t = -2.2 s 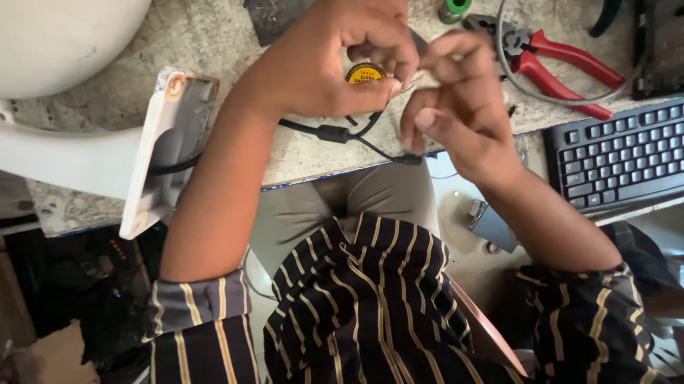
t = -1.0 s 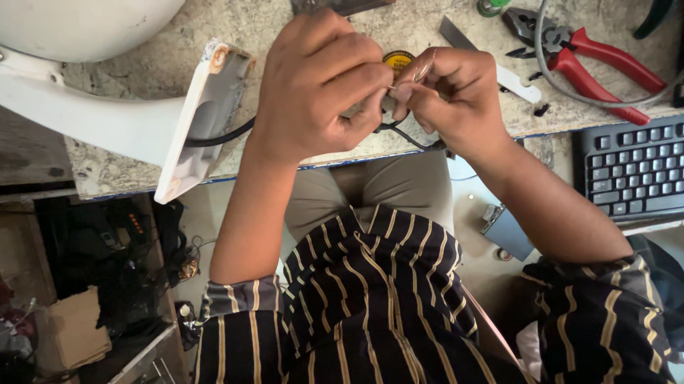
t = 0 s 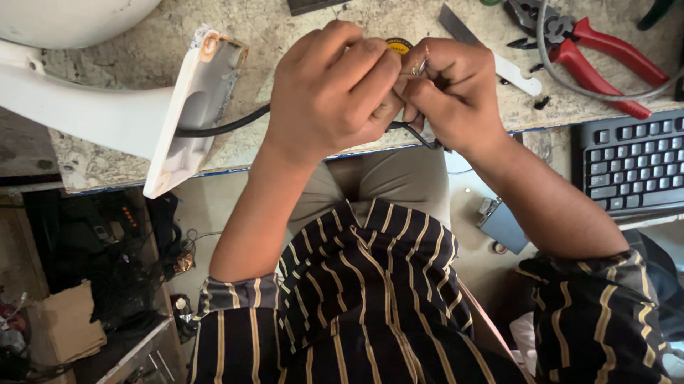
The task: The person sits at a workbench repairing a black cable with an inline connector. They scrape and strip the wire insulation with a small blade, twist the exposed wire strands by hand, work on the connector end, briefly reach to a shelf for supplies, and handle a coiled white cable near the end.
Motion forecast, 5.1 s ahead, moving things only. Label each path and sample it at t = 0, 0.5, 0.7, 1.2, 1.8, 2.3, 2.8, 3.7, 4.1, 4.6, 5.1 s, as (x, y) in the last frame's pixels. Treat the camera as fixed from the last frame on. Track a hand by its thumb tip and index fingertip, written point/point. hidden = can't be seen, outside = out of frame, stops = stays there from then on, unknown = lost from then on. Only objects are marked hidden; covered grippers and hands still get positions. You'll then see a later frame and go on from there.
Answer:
black cable with inline connector: (398, 125) (411, 129) (417, 126) (392, 112) (371, 116) (360, 119) (358, 122) (354, 121) (349, 128) (344, 125) (342, 127)
left hand: (368, 81)/(386, 59) (382, 90)/(385, 84) (391, 86)/(394, 73) (376, 73)/(386, 47) (339, 49)/(341, 40) (364, 74)/(363, 58) (362, 83)/(361, 69) (352, 75)/(348, 64) (351, 83)/(338, 74) (337, 69)/(330, 64) (345, 77)/(338, 69)
right hand: (408, 78)/(408, 89) (415, 81)/(419, 97) (419, 84)/(418, 93) (410, 73)/(409, 80) (402, 75)/(399, 83) (388, 78)/(389, 80) (389, 83)/(389, 85) (389, 81)/(389, 93) (378, 89)/(379, 96) (382, 84)/(383, 84) (376, 85)/(378, 85)

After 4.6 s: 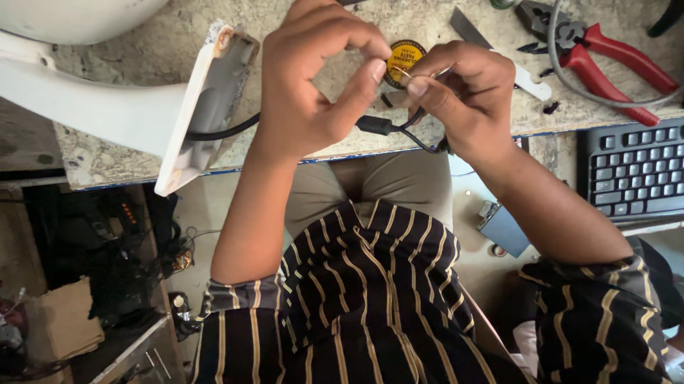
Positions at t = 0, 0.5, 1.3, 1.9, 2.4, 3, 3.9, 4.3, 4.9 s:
black cable with inline connector: (374, 125) (375, 126) (391, 105) (400, 130) (375, 129) (382, 125) (355, 124) (330, 117) (336, 123)
left hand: (378, 65)/(370, 59) (385, 73)/(379, 65) (426, 121)/(395, 113) (435, 89)/(427, 67) (400, 63)/(397, 55) (392, 86)/(395, 67) (346, 90)/(344, 73) (312, 82)/(301, 57) (319, 84)/(324, 67)
right hand: (416, 81)/(417, 82) (411, 83)/(412, 83) (442, 67)/(446, 48) (429, 88)/(440, 84) (405, 95)/(408, 83) (407, 87)/(412, 75) (372, 84)/(378, 85) (357, 78)/(365, 77) (354, 78)/(356, 76)

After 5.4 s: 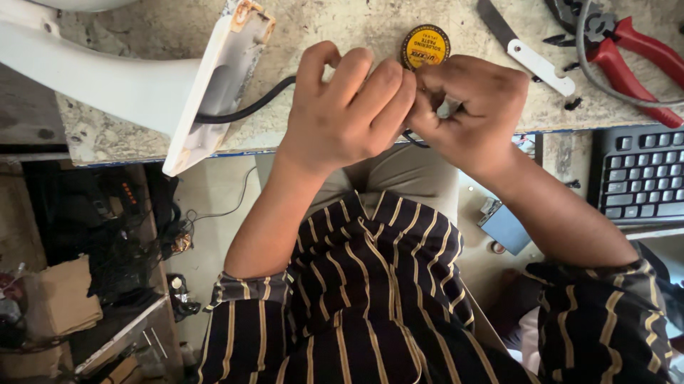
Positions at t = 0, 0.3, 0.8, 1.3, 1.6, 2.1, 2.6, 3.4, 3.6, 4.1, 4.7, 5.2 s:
black cable with inline connector: (409, 135) (415, 133) (419, 127) (420, 127) (418, 124) (409, 119) (422, 127) (412, 105) (436, 106) (440, 112) (432, 120) (434, 115)
left hand: (385, 87)/(396, 72) (388, 88)/(401, 66) (395, 88)/(413, 62) (401, 85)/(412, 71) (397, 89)/(406, 68) (400, 77)/(413, 47) (407, 87)/(427, 64) (389, 65)/(393, 36) (422, 69)/(430, 35) (427, 77)/(446, 46) (419, 87)/(438, 60) (423, 79)/(441, 49)
right hand: (413, 86)/(422, 87) (422, 85)/(427, 80) (428, 81)/(432, 84) (428, 81)/(433, 77) (435, 83)/(440, 77) (443, 81)/(447, 80) (446, 81)/(443, 81) (452, 65)/(450, 64) (453, 64)/(460, 55) (446, 70)/(459, 63) (446, 79)/(452, 70) (443, 76)/(452, 64)

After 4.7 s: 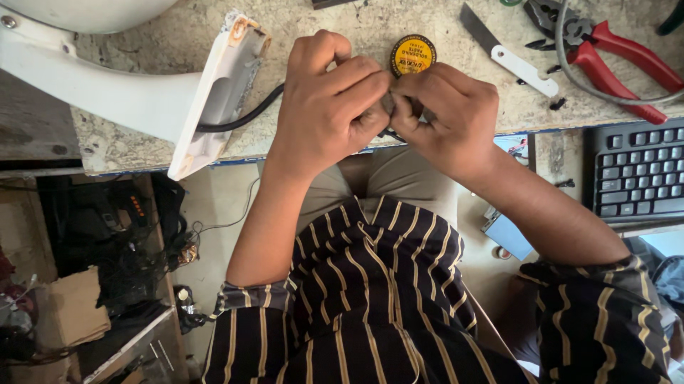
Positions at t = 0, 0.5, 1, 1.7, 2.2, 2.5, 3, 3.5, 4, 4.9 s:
black cable with inline connector: (387, 132) (388, 128) (389, 126) (399, 130) (404, 132) (405, 130) (406, 128) (405, 134) stops
left hand: (374, 102)/(385, 78) (376, 95)/(385, 70) (379, 92)/(386, 74) (381, 94)/(396, 73) (395, 99)/(401, 77) (396, 97)/(401, 74) (395, 88)/(407, 76) (386, 93)/(404, 86) (384, 99)/(398, 92) (399, 108)/(398, 94)
right hand: (398, 94)/(400, 87) (395, 92)/(399, 82) (401, 90)/(405, 80) (408, 90)/(415, 85) (414, 90)/(417, 83) (414, 87)/(417, 80) (425, 87)/(429, 82) (422, 94)/(421, 89) (416, 97)/(421, 95) (420, 100)/(422, 102)

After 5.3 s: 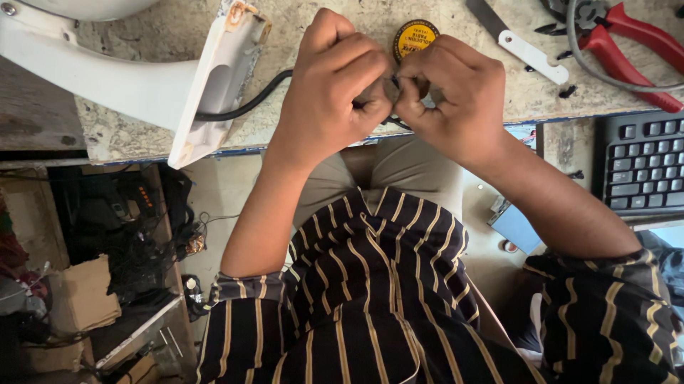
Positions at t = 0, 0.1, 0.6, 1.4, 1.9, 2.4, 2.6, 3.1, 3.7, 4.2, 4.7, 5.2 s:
black cable with inline connector: (390, 119) (393, 119) (388, 122) (407, 130) (293, 84) (438, 128) (418, 114) (402, 111) (398, 105) (398, 103) (412, 121) (413, 131)
left hand: (384, 91)/(378, 73) (385, 91)/(377, 73) (380, 95)/(377, 74) (394, 88)/(400, 79) (394, 92)/(403, 81) (424, 92)/(432, 73) (415, 74)/(415, 60) (409, 72)/(423, 43) (414, 65)/(414, 44) (398, 68)/(398, 49) (390, 85)/(399, 64) (394, 97)/(403, 71)
right hand: (408, 80)/(411, 79) (409, 79)/(413, 78) (401, 85)/(408, 82) (416, 89)/(418, 83) (405, 88)/(411, 83) (462, 90)/(465, 86) (458, 79)/(459, 72) (436, 73)/(438, 74) (428, 63)/(428, 64) (415, 63)/(418, 60) (415, 79)/(423, 79) (419, 88)/(421, 87)

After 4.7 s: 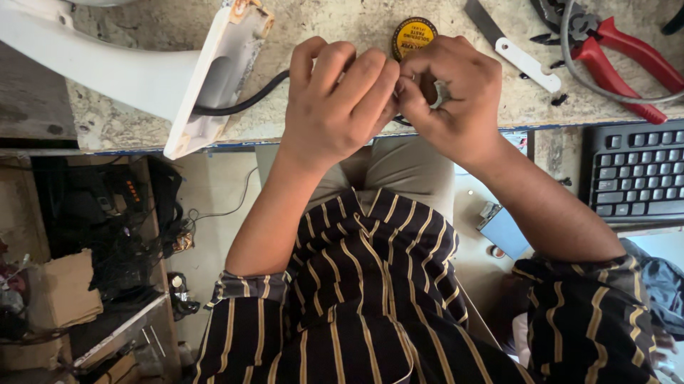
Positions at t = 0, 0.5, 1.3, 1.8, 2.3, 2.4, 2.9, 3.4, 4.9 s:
black cable with inline connector: (400, 119) (400, 130) (386, 120) (377, 120) (371, 122) (368, 121) (347, 108) (369, 117) (366, 122)
left hand: (378, 82)/(388, 61) (382, 95)/(391, 68) (372, 63)/(363, 58) (377, 86)/(390, 64) (388, 96)/(379, 57) (382, 92)/(377, 65) (383, 104)/(366, 54) (363, 93)/(358, 54) (367, 104)/(364, 91)
right hand: (404, 78)/(412, 78) (408, 88)/(410, 86) (418, 79)/(423, 83) (406, 79)/(408, 77) (397, 84)/(396, 79) (395, 85)/(394, 80) (395, 83)/(394, 75) (396, 81)/(400, 70) (387, 98)/(391, 90)

